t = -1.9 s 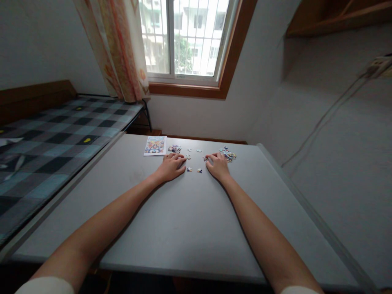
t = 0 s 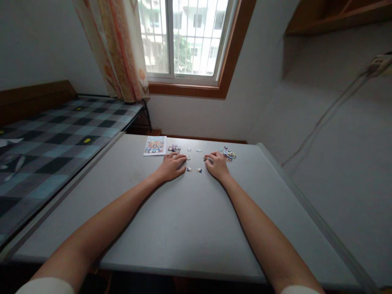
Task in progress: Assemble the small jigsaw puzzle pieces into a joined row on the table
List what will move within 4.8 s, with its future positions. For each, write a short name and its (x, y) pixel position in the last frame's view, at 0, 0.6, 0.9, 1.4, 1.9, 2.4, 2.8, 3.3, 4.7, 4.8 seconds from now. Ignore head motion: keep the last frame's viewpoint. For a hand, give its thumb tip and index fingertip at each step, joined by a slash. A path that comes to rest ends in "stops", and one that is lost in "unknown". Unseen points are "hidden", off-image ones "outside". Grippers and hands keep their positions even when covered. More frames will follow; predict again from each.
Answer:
small purple and white jigsaw piece: hidden (176, 159) (176, 159) (176, 159) (177, 159) (183, 159) (188, 162) stops
left hand: (185, 168)/(188, 159) (176, 160)/(172, 153) (177, 162)/(173, 158) (177, 162)/(174, 159) (177, 161)/(176, 160) (182, 160)/(183, 160) (187, 165)/(187, 165) stops
right hand: (207, 160)/(205, 157) (208, 159)/(205, 156) (208, 159)/(205, 157) (208, 159)/(205, 157) (208, 159)/(205, 157) (201, 159)/(197, 156) (189, 165)/(186, 164) (192, 162)/(191, 164) stops

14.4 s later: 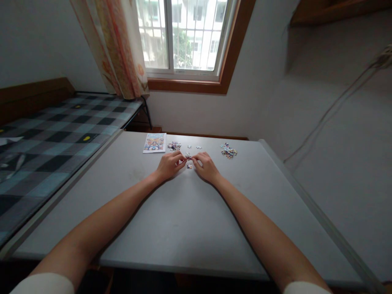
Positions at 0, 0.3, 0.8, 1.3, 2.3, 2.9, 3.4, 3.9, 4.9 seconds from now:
small purple and white jigsaw piece: (189, 158) (190, 159) (191, 160) (191, 160) (189, 157) (189, 157) (190, 159) (199, 153) (204, 155)
right hand: (193, 160)/(191, 163) (192, 160)/(191, 164) (194, 160)/(193, 165) (194, 160)/(193, 165) (192, 161)/(189, 156) (191, 161)/(189, 158) (191, 161)/(190, 160) (200, 152)/(200, 154) (204, 154)/(203, 154)

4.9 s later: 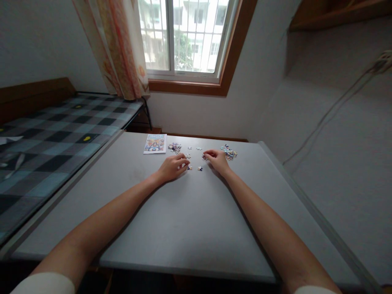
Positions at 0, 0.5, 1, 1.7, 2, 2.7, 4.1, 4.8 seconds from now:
small purple and white jigsaw piece: (204, 156) (204, 163) stops
left hand: (188, 165)/(190, 166) (188, 165)/(189, 165) (187, 165)/(189, 166) (187, 165)/(189, 165) (188, 165)/(189, 166) (187, 165)/(189, 165) (181, 160)/(181, 153) (183, 163)/(187, 153)
right hand: (204, 155)/(203, 155) (206, 160)/(204, 161) (206, 163)/(205, 164) (208, 162)/(204, 159) (207, 162)/(204, 159) (207, 164)/(207, 165) stops

